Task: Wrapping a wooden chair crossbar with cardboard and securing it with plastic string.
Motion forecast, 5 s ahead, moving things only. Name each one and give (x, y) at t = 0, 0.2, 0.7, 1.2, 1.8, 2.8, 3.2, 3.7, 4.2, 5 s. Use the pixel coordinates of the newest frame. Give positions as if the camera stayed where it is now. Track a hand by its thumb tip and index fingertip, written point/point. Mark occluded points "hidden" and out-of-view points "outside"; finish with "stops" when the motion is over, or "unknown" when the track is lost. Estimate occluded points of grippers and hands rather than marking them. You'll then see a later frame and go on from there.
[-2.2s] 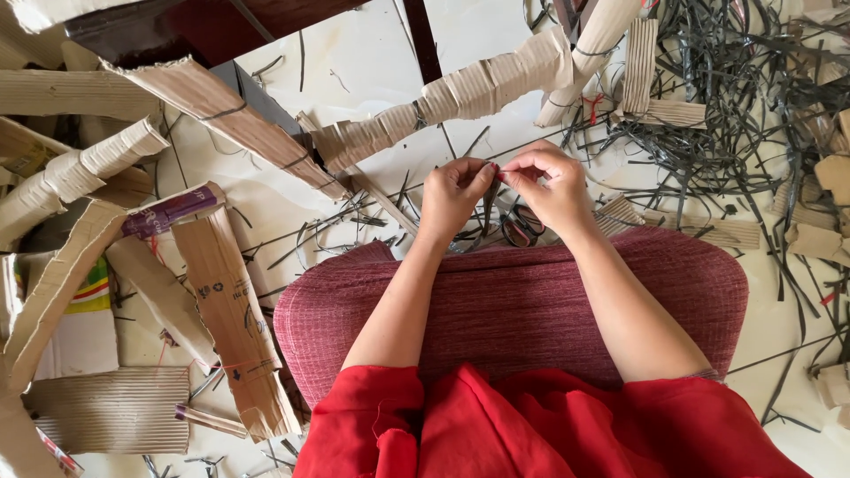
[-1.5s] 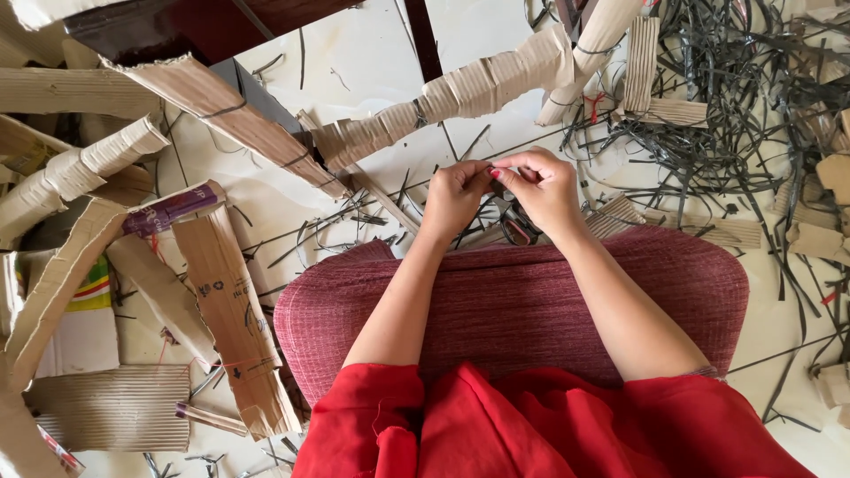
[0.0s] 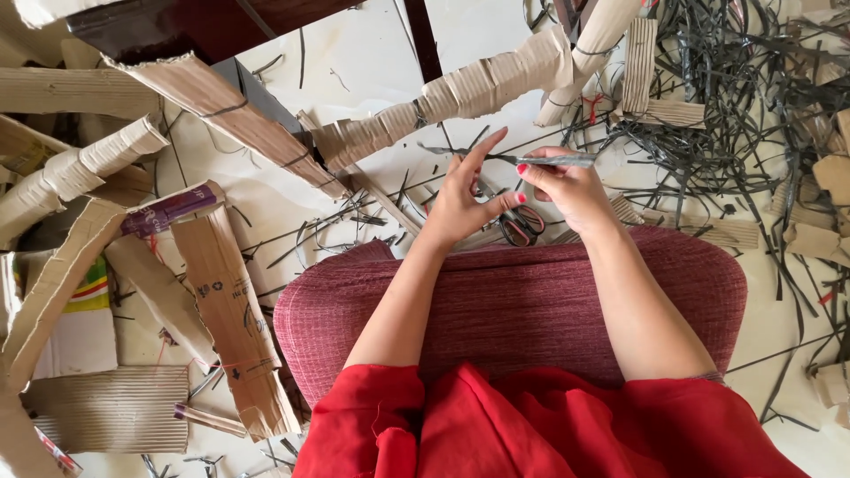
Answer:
long black plastic string: (518, 161) (510, 172) (493, 155) (496, 164) (483, 154) (503, 169) (488, 154) (460, 147) (502, 153) (506, 155)
left hand: (528, 197)/(499, 125) (523, 191)/(516, 159) (460, 140)/(465, 146) (502, 172)/(464, 130) (486, 156)/(473, 143) (511, 177)/(492, 144) (491, 162)/(496, 156) (463, 153)/(462, 138) (503, 176)/(492, 164) (504, 175)/(502, 168)
right hand: (519, 170)/(522, 165) (505, 185)/(511, 183) (530, 167)/(532, 162) (523, 182)/(524, 177) (530, 171)/(533, 170) (507, 182)/(503, 185) (516, 176)/(513, 188) (525, 164)/(523, 179) (500, 174)/(507, 150) (494, 154)/(498, 148)

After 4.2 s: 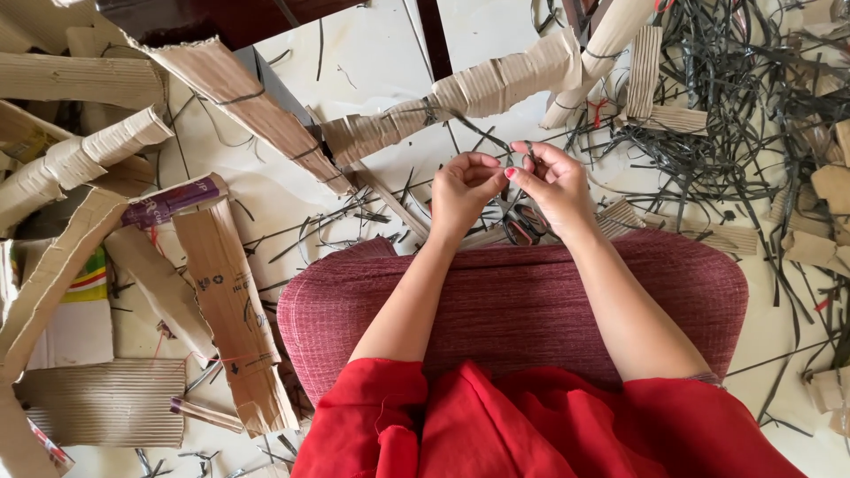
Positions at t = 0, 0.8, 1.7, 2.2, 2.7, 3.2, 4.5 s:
long black plastic string: (509, 153) (513, 155) (490, 195) (481, 158) (514, 175) (537, 151) (517, 121)
left hand: (509, 176)/(498, 163) (510, 174)/(508, 168) (494, 202)/(498, 204) (489, 171)/(485, 193) (508, 183)/(507, 202) (508, 188)/(487, 224) (512, 158)/(497, 138)
right hand: (506, 173)/(514, 150) (501, 153)/(506, 147) (615, 112)/(604, 116) (516, 206)/(521, 204) (513, 174)/(514, 169) (544, 128)/(550, 123) (516, 113)/(509, 69)

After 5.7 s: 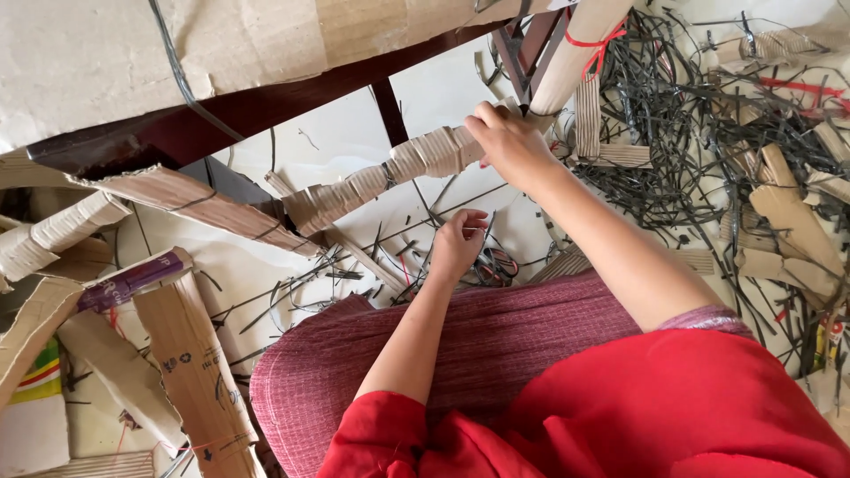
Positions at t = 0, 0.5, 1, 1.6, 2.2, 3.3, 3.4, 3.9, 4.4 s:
long black plastic string: (465, 173) (477, 164) (476, 173) (471, 168) (476, 171) (489, 154) (489, 154) (512, 147) (500, 154)
left hand: (478, 233)/(485, 216) (482, 212)/(469, 197) (476, 188)/(491, 192) (470, 199)/(444, 184) (481, 188)/(491, 184) (489, 174)/(500, 177) (495, 168)/(502, 171) (505, 148)/(519, 122) (488, 164)/(473, 107)
right hand: (485, 159)/(474, 132) (501, 163)/(491, 135) (492, 168)/(477, 139) (490, 158)/(476, 141) (497, 139)/(484, 146) (496, 167)/(492, 166) (495, 168)/(491, 161) (513, 156)/(518, 155) (496, 160)/(504, 161)

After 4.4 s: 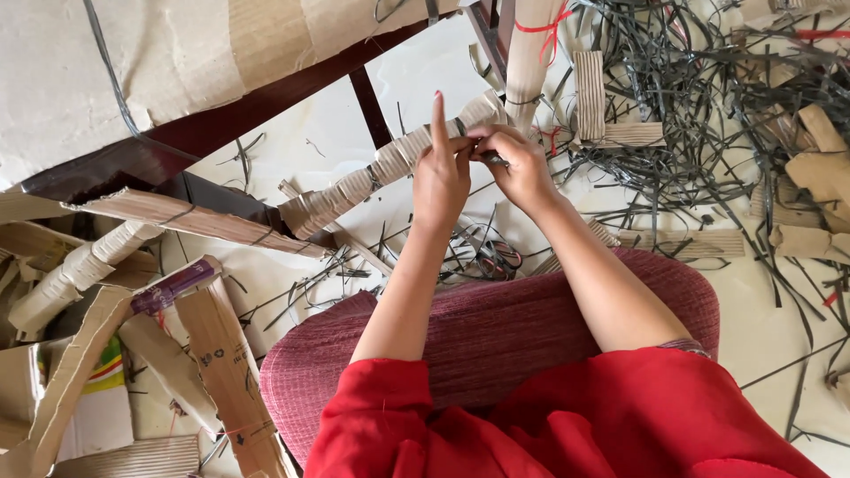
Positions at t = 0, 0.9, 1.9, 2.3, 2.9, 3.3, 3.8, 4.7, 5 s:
left hand: (463, 153)/(437, 100) (467, 145)/(463, 137) (465, 179)/(449, 136) (463, 165)/(455, 167) (464, 193)/(481, 188) (468, 206)/(485, 212) (482, 181)/(481, 180) (453, 121)/(450, 117) (448, 125)/(450, 123)
right hand: (466, 148)/(473, 149) (477, 159)/(481, 158) (470, 154)/(472, 163) (491, 168)/(481, 172) (469, 103)/(460, 111) (454, 83)/(446, 105) (474, 150)/(454, 144) (448, 149)/(449, 152) (457, 142)/(459, 147)

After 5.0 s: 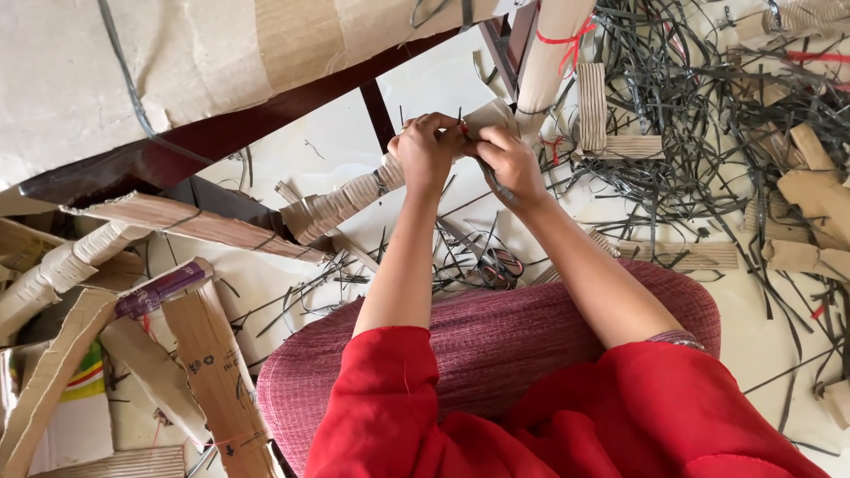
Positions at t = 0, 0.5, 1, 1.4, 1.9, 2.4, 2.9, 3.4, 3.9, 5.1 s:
left hand: (457, 129)/(459, 127) (455, 125)/(451, 126) (470, 138)/(472, 132) (464, 148)/(463, 99) (459, 140)/(446, 92) (456, 136)/(456, 135) (451, 114)/(441, 120) (430, 130)/(436, 118) (418, 89)/(417, 96) (445, 245)/(445, 233)
right hand: (467, 147)/(469, 151) (476, 153)/(480, 161) (473, 137)/(471, 151) (477, 123)/(494, 118) (476, 139)/(467, 134) (472, 141)/(470, 133) (475, 157)/(472, 155) (474, 162)/(464, 166) (477, 159)/(474, 157) (494, 246)/(492, 245)

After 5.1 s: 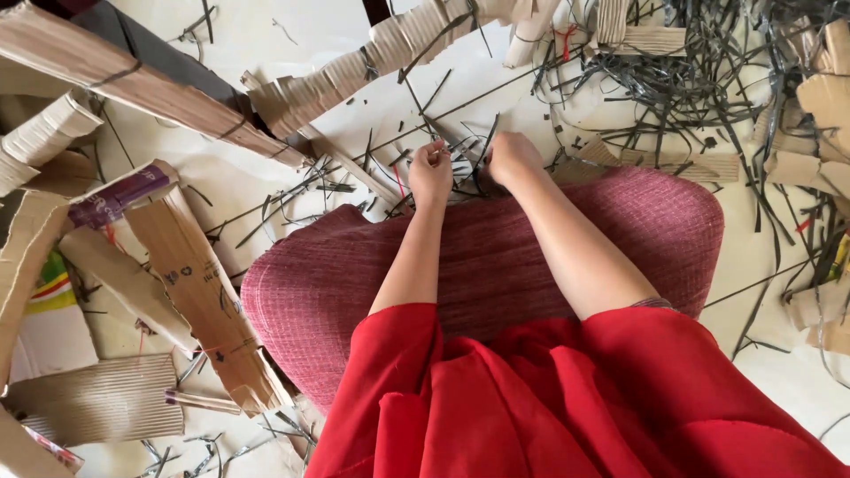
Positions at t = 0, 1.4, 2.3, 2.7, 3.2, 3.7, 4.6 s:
scissors with black and red handles: (486, 170) (505, 147) (502, 105) (492, 102) (516, 145) (533, 124) (528, 93)
short black plastic strip: (433, 154) (449, 113) (484, 128) (478, 127) (422, 137) (423, 92) hidden
left hand: (442, 158)/(442, 146) (454, 137)/(458, 156) (509, 162)/(494, 152) (481, 145)/(483, 151) (436, 150)/(427, 160) (418, 91)/(401, 71) (456, 114)/(436, 102)
right hand: (494, 162)/(491, 161) (522, 156)/(525, 164) (505, 144)/(526, 119) (499, 150)/(521, 136) (523, 167)/(536, 174) (550, 134)/(548, 158) (543, 105)/(531, 144)

